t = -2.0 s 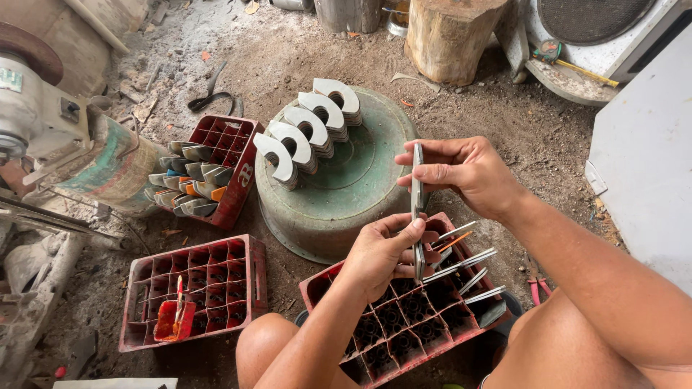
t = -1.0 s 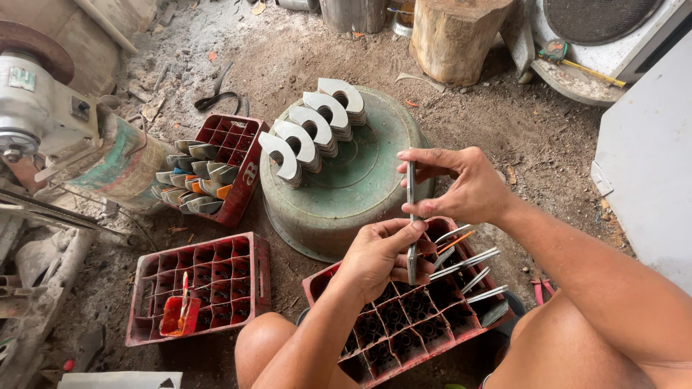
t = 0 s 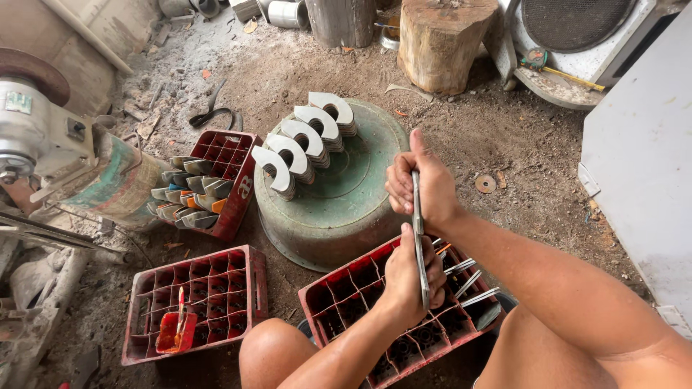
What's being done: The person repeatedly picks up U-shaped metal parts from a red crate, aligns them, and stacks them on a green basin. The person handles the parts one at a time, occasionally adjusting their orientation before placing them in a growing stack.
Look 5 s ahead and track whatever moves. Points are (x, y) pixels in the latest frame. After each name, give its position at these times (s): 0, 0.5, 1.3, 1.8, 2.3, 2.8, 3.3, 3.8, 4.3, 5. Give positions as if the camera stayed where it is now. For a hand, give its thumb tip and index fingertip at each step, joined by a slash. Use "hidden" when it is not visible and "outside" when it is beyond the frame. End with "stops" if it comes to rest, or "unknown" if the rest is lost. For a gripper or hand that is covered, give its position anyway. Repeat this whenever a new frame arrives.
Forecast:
gray U-shaped metal plates: (419, 238) (418, 232) (371, 222) (374, 216) (374, 216) (368, 214) (377, 217) (388, 221) (389, 221) (395, 233)
gray U-shaped metal plate: hidden hidden (438, 243) (429, 227) (444, 189) (438, 178) (405, 203) (396, 223) (395, 223) (400, 233)
left hand: (403, 221)/(423, 257) (407, 224)/(422, 224) (375, 222)/(379, 210) (377, 215)/(387, 204) (376, 217)/(385, 205) (371, 213)/(380, 204) (379, 215)/(385, 203) (391, 218)/(390, 200) (395, 219)/(392, 199) (402, 223)/(410, 220)
right hand: (424, 128)/(418, 181) (423, 134)/(417, 186) (444, 232)/(453, 230) (429, 211)/(439, 213) (460, 165)/(463, 181) (437, 153)/(427, 136) (391, 193)/(381, 166) (388, 202)/(376, 184) (389, 198)/(378, 178) (389, 227)/(372, 165)

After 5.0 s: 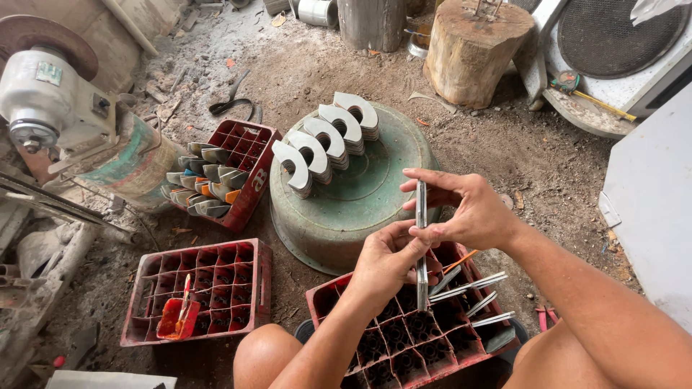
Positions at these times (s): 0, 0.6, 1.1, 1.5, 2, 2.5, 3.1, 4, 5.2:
gray U-shaped metal plates: (419, 244) (412, 249) (410, 239) (418, 236) (428, 229) (413, 204) (420, 215) (429, 235) (345, 202)
gray U-shaped metal plate: (425, 244) (419, 250) (416, 239) (423, 237) (429, 229) (415, 206) (421, 217) (434, 236) (373, 205)
left hand: (428, 234)/(434, 232) (424, 241)/(433, 247) (420, 236)/(429, 236) (424, 241)/(427, 232) (408, 229)/(427, 258) (387, 212)/(414, 232) (374, 212)/(417, 241) (419, 231)/(432, 257) (376, 238)/(387, 243)
right hand: (415, 238)/(403, 172) (408, 240)/(393, 181) (408, 204)/(392, 182) (419, 204)/(398, 180) (443, 152)/(421, 189) (449, 135)/(415, 174) (450, 125)/(426, 177) (451, 127)/(437, 179) (367, 214)/(366, 202)

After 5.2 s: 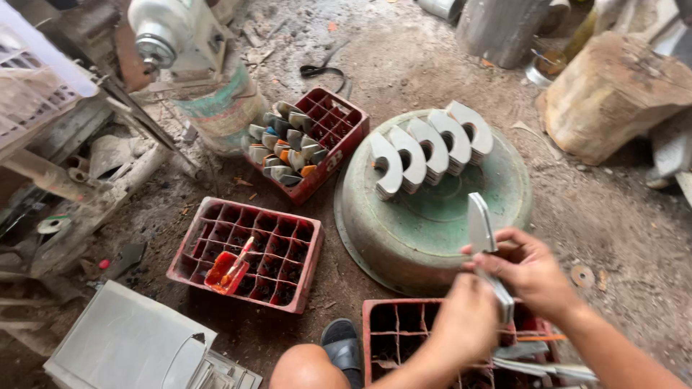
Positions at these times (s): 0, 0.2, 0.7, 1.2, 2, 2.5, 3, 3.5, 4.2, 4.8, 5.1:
gray U-shaped metal plates: (483, 249) (474, 219) (396, 164) (389, 159) (387, 158) (405, 158) stops
gray U-shaped metal plate: (490, 250) (483, 221) (404, 172) (396, 168) (393, 166) hidden hidden hidden hidden hidden hidden
dark gray U-shaped metal plate: (519, 349) (519, 349) (519, 349) (519, 349) (519, 349) (519, 349) (521, 342) (518, 330) (543, 291) (538, 267) (507, 250)
light gray U-shaped metal plate: (521, 352) (521, 352) (521, 352) (521, 352) (521, 352) (521, 352) (523, 346) (520, 334) (539, 306) (537, 298) (559, 338)
left hand: (484, 288)/(489, 294) (509, 340)/(495, 335) (499, 336)/(491, 331) (497, 333)/(490, 335) (496, 337)/(488, 339) (484, 347)/(477, 333) (497, 341)/(497, 340) (507, 342)/(499, 332) (544, 296)/(542, 286) (531, 269)/(531, 268) (498, 233)/(502, 232)
right hand: (483, 259)/(479, 242) (474, 220)/(479, 212) (408, 169)/(417, 159) (399, 163)/(408, 155) (394, 163)/(404, 155) (450, 162)/(461, 159) (576, 305)/(567, 295) (559, 334)/(547, 317) (570, 320)/(560, 292) (573, 289)/(582, 300) (600, 336)/(592, 338)

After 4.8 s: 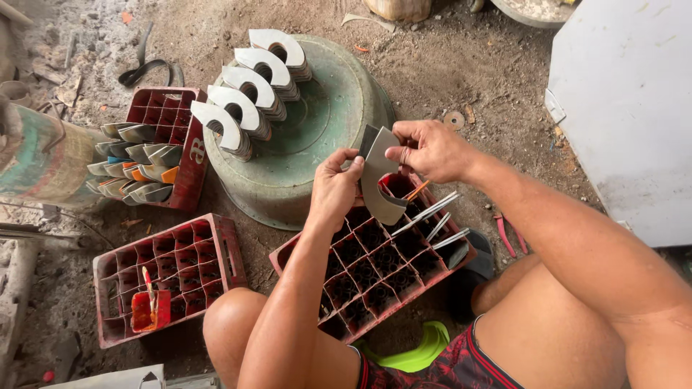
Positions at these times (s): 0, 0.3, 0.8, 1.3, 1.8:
dark gray U-shaped metal plate: (367, 151) (338, 152) (364, 146) (368, 153) (370, 165)
light gray U-shaped metal plate: (376, 176) (390, 197) (388, 168) (378, 165) (374, 167)
left hand: (359, 156)/(363, 155) (321, 143)/(328, 140) (351, 143)/(360, 129) (356, 154)/(371, 136) (352, 156)/(368, 137)
right hand: (385, 153)/(398, 157) (409, 178)/(405, 182) (402, 140)/(399, 141) (388, 137)/(390, 130) (380, 139)/(394, 132)

